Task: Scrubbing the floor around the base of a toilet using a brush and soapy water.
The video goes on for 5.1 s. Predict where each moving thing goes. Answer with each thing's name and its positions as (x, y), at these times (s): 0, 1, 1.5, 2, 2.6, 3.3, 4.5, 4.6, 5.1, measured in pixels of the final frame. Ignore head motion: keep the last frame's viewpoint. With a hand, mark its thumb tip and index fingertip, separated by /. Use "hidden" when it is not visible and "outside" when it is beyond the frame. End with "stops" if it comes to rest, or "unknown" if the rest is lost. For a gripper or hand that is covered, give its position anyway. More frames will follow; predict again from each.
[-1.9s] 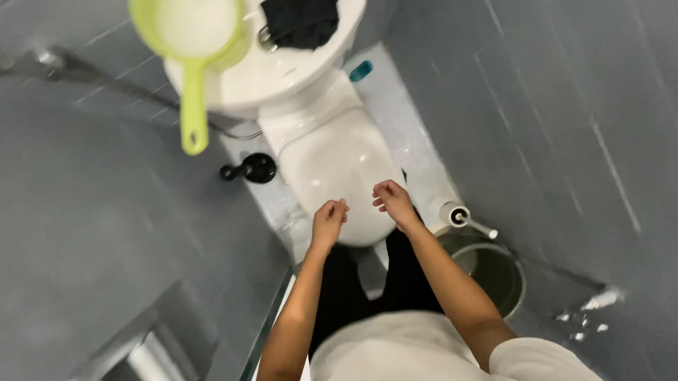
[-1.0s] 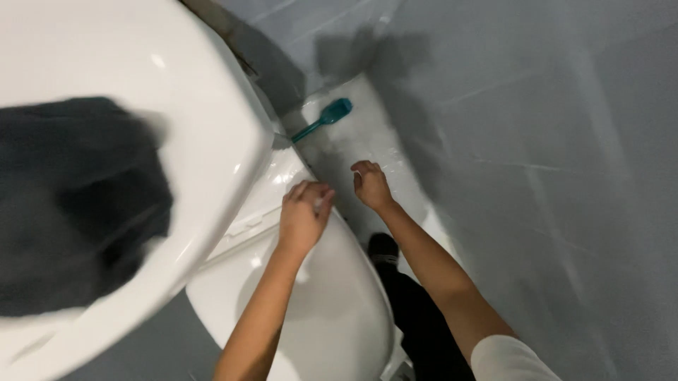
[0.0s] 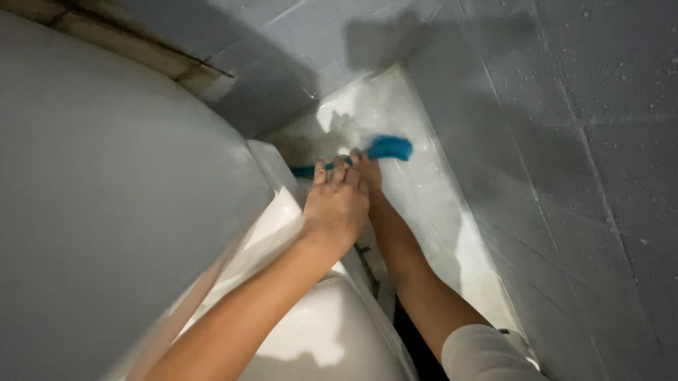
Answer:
left hand: (357, 199)/(356, 179) (319, 278)/(333, 264) outside outside outside outside outside outside outside
right hand: (349, 174)/(345, 166) (375, 194)/(389, 195) unknown

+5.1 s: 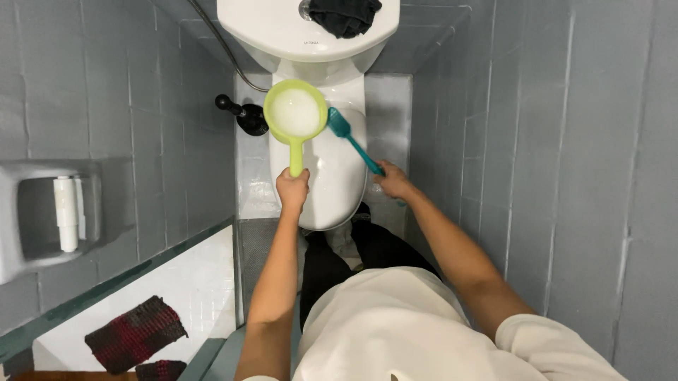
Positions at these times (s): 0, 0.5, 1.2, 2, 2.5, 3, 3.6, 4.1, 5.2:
teal long-handled scrub brush: (361, 152) (357, 99) (366, 73) (365, 77) (331, 74) (343, 73) (389, 82) (396, 105) (380, 111)
lime green water dipper: (296, 116) (279, 146) (288, 143) (290, 140) (291, 142) (295, 138) (300, 136) (306, 134) (315, 131)
left hand: (306, 170)/(304, 173) (303, 185)/(304, 190) (314, 167)/(314, 172) (315, 163)/(316, 168) (314, 165)/(314, 170) (315, 165)/(315, 168) (319, 165)/(318, 169) (323, 164)/(322, 169) (330, 161)/(330, 166)
right hand: (373, 180)/(374, 166) (367, 109)/(369, 108) (391, 74)/(390, 75) (390, 85)/(390, 82) (353, 80)/(353, 79) (365, 80)/(367, 78) (411, 93)/(415, 92) (412, 119)/(415, 123) (392, 132)/(396, 136)

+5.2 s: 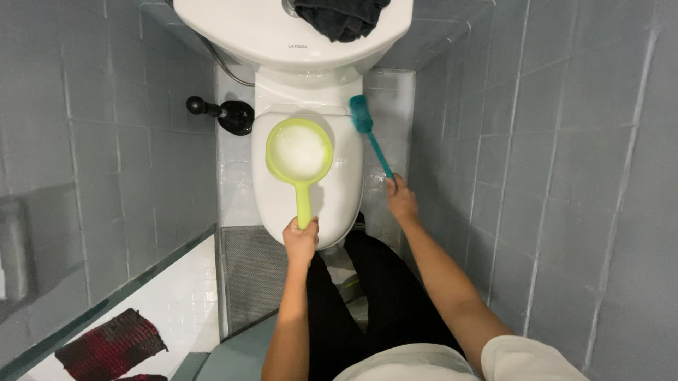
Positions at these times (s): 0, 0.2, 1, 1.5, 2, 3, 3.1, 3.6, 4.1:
teal long-handled scrub brush: (377, 149) (367, 153) (341, 161) (351, 132) (307, 105) (322, 97) (312, 93) (372, 102) (361, 104)
lime green water dipper: (300, 157) (298, 157) (283, 149) (266, 148) (249, 159) (243, 153) (244, 152) (248, 148) (272, 141)
left hand: (316, 219)/(315, 225) (314, 218)/(314, 226) (309, 206)/(307, 211) (289, 202)/(289, 212) (280, 211)/(280, 224) (273, 211)/(271, 220) (272, 212)/(270, 221) (276, 212)/(273, 219) (294, 209)/(291, 216)
right hand: (390, 180)/(393, 179) (387, 185)/(388, 182) (366, 189)/(364, 183) (377, 157)/(372, 146) (334, 117)/(328, 111) (345, 113)/(345, 102) (332, 108)/(330, 97) (393, 117)/(395, 110) (382, 120)/(379, 108)

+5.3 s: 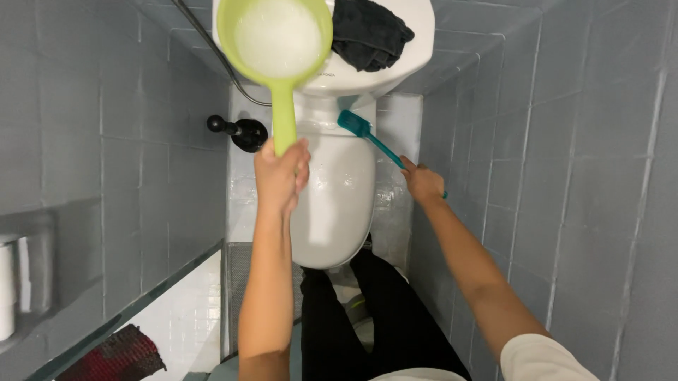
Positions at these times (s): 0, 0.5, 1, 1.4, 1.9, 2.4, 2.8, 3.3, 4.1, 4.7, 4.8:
teal long-handled scrub brush: (386, 150) (389, 145) (390, 138) (321, 112) (347, 123) (282, 123) (292, 124) (293, 123) (332, 125) (388, 146) (381, 144)
lime green water dipper: (276, 44) (280, 10) (259, 25) stops
left hand: (304, 142)/(299, 146) (251, 68)/(290, 85) (249, 160)/(262, 160) (280, 215)/(289, 213) (268, 218)/(275, 216) (278, 219)/(284, 216) (275, 222)/(280, 219) (286, 225)/(291, 223) (293, 231)/(299, 229) (310, 229)/(314, 228) (308, 229)/(312, 228)
right hand: (404, 171)/(402, 157) (405, 170)/(406, 160) (410, 162)/(410, 153) (340, 126)/(336, 115) (372, 144)/(370, 131) (304, 137)/(302, 125) (315, 141)/(314, 129) (325, 150)/(316, 136) (370, 143)/(361, 129) (418, 173)/(412, 160) (411, 168)/(405, 157)

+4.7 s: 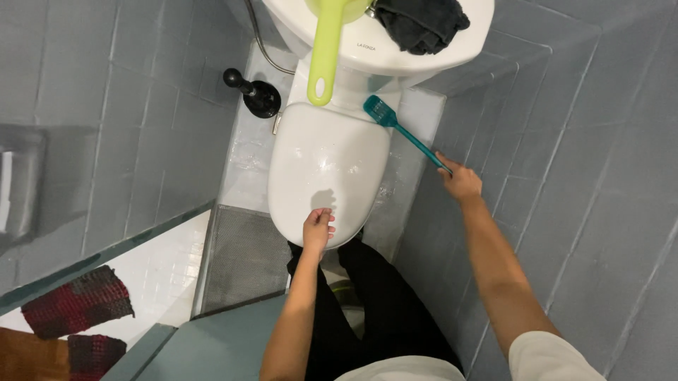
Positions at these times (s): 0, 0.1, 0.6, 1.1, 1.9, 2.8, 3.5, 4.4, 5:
teal long-handled scrub brush: (414, 141) (408, 138) (380, 138) (402, 163) (370, 162) (326, 196) (287, 235) (269, 217) (277, 195)
left hand: (327, 212)/(331, 213) (325, 212)/(329, 213) (332, 215)/(334, 216) (329, 218)/(332, 219) (286, 215)/(291, 215) (237, 220)/(240, 217) (217, 248)/(221, 247) (218, 215)/(220, 215) (217, 206)/(221, 206)
right hand: (441, 170)/(436, 157) (435, 164)/(430, 153) (411, 165)/(404, 151) (416, 198)/(418, 185) (365, 193)/(374, 182) (320, 233)/(329, 217) (278, 274)/(287, 256) (264, 254)/(275, 239) (274, 230)/(284, 221)

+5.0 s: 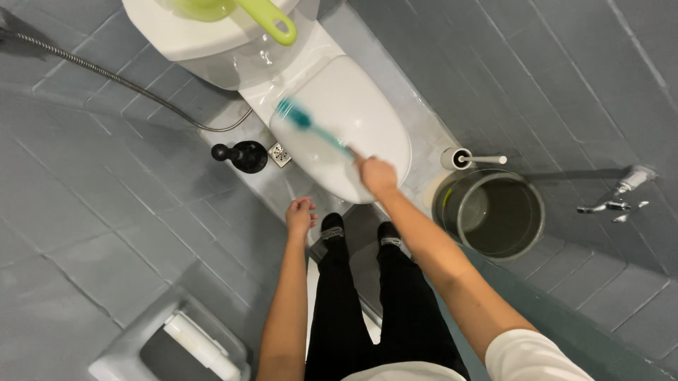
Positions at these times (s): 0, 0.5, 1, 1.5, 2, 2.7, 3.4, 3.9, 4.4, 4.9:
teal long-handled scrub brush: (327, 138) (317, 173) (384, 133) (410, 158) (392, 168) (408, 171) (394, 201) (424, 212) (375, 199) (403, 227)
left hand: (307, 202)/(310, 200) (306, 203)/(308, 203) (321, 205)/(322, 205) (323, 206)/(325, 206) (330, 209)/(331, 209) (335, 221)/(324, 218) (352, 250)/(341, 248) (355, 268)/(355, 265) (351, 267)/(351, 263) (354, 257)/(354, 255)
right hand: (353, 162)/(353, 152) (352, 191)/(336, 177) (397, 166)/(397, 147) (422, 194)/(425, 178) (411, 206)/(411, 189) (423, 208)/(420, 188) (423, 219)/(405, 202) (439, 212)/(432, 206) (401, 203)/(388, 195) (431, 235)/(421, 224)

